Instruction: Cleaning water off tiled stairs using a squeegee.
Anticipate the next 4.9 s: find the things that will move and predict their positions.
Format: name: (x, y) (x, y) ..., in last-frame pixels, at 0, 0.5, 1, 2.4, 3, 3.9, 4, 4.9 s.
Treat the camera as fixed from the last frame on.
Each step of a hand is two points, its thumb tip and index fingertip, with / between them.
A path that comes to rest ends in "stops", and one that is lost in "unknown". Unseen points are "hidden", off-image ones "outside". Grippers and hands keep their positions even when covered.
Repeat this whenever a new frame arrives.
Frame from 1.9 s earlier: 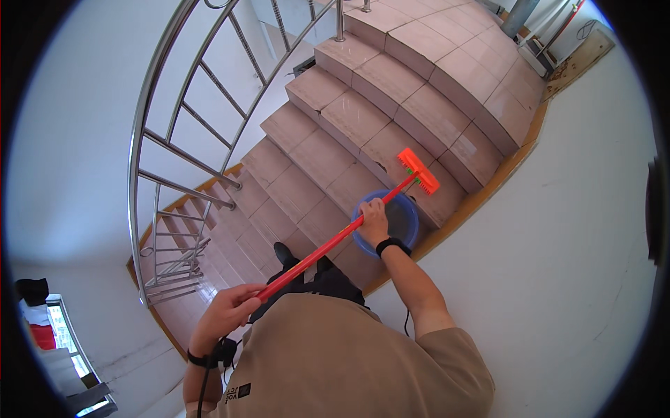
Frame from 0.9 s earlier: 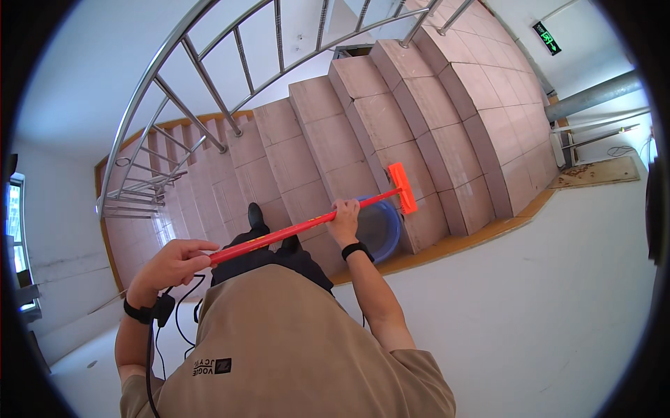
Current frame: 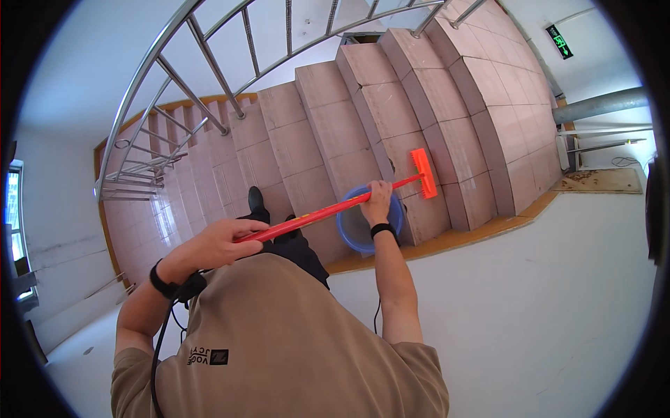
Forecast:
red-handled orange squeegee brush: (343, 206) (309, 202) (323, 178) (326, 141) (301, 138) (328, 124) (326, 119) (348, 132)
left hand: (262, 246)/(269, 234) (196, 248)/(206, 238) (224, 200)/(238, 194) (227, 149)/(248, 135) (184, 166)/(203, 150) (220, 135)/(237, 134) (223, 128)/(239, 129) (325, 161)/(320, 160)
right hand: (365, 193)/(369, 187) (326, 195)/(329, 186) (346, 178)/(351, 171) (357, 155)/(359, 145) (315, 149)/(318, 142) (341, 136)/(346, 126) (345, 133)/(351, 122) (275, 156)/(277, 146)

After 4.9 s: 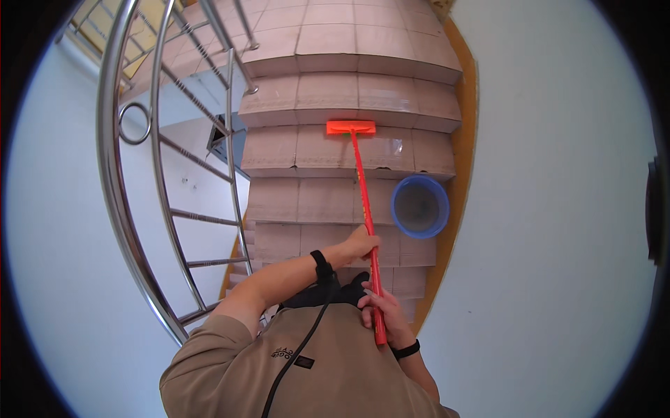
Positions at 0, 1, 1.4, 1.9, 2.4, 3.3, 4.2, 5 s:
red-handled orange squeegee brush: (367, 214) (392, 238) (388, 235) (378, 227) (383, 217) (364, 206) (366, 243) (348, 229)
left hand: (382, 241)/(377, 244) (367, 334)/(390, 301) (470, 284)/(521, 200) (253, 200)/(279, 73) (379, 210)/(392, 193) (366, 184)/(353, 170) (364, 222)/(356, 212) (346, 204)/(344, 203)
right hand: (381, 290)/(367, 283) (401, 293)/(392, 287) (400, 295)/(393, 289) (395, 311)/(388, 305) (395, 330)/(401, 308) (371, 330)/(380, 309) (385, 364)/(377, 361) (370, 337)/(361, 338)

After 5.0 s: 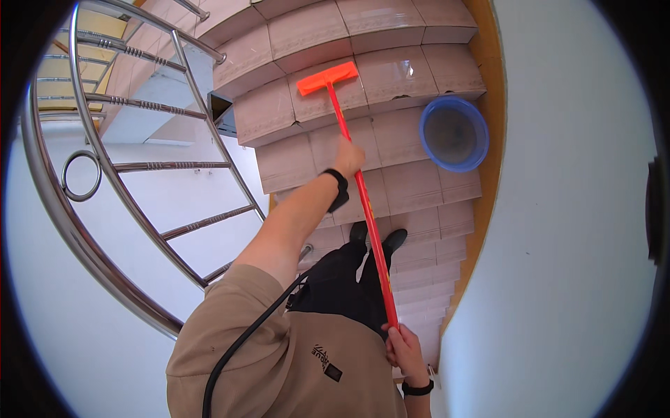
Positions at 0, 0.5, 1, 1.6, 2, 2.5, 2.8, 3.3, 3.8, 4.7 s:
red-handled orange squeegee brush: (363, 192) (374, 214) (345, 178) (370, 208) (385, 200) (374, 189) (342, 169) (331, 136) (387, 129) (332, 115)
left hand: (362, 155)/(360, 155) (371, 179)/(360, 169) (341, 139)/(330, 131) (362, 170)/(351, 163) (372, 165)/(360, 160) (353, 158)/(341, 154) (318, 144)/(308, 143) (296, 118)/(297, 119) (365, 116)/(354, 122) (293, 108)/(293, 110)
right hand: (392, 329)/(383, 329) (402, 353)/(394, 360) (376, 311)/(376, 319) (412, 338)/(412, 345) (449, 325)/(450, 332) (459, 301)/(462, 311) (451, 268)/(449, 268) (456, 190)/(442, 178) (585, 216)/(574, 233) (481, 123)/(479, 145)

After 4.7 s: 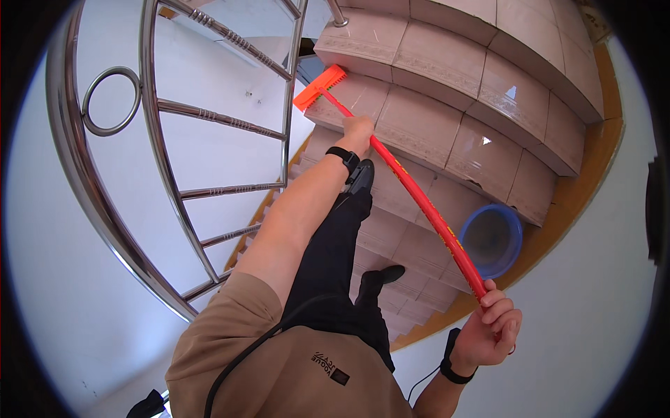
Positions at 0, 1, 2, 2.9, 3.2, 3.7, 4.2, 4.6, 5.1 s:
red-handled orange squeegee brush: (405, 178) (452, 242) (416, 234) (401, 213) (395, 202) (440, 257) (448, 274) (411, 238) (422, 260)
left hand: (367, 119)/(365, 121) (437, 188)/(426, 182) (393, 172)/(390, 172) (368, 135)/(368, 135) (360, 130)/(362, 131) (422, 186)/(416, 183) (434, 207)/(426, 200) (391, 165)/(388, 165) (403, 177)/(403, 179)
right hand: (512, 318)/(497, 330) (503, 413)/outside (485, 397)/(471, 404) (473, 364)/(462, 368) (469, 348)/(460, 353) (477, 415)/outside outside (462, 393)/(450, 398) (457, 407)/(444, 411)

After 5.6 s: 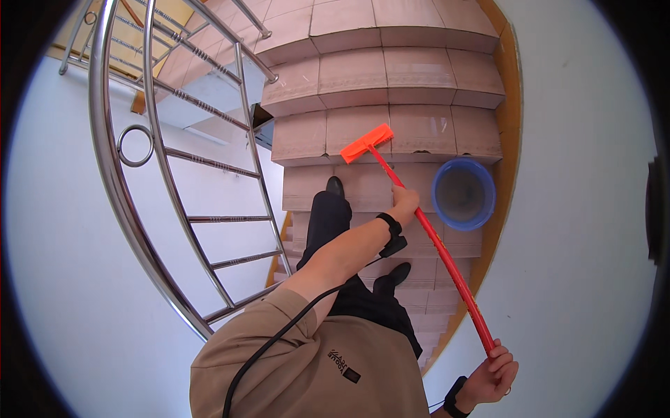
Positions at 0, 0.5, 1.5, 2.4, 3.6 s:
red-handled orange squeegee brush: (429, 229) (375, 202) (443, 248) (392, 207) (422, 197)
left hand: (413, 191)/(402, 189) (355, 163)/(354, 166) (419, 200)/(421, 202) (364, 163)/(364, 164) (411, 169)/(401, 165)
right hand: (512, 365)/(499, 375) (466, 308)/(458, 319) (504, 381)/(493, 388) (479, 310)/(469, 321) (514, 325)/(506, 339)

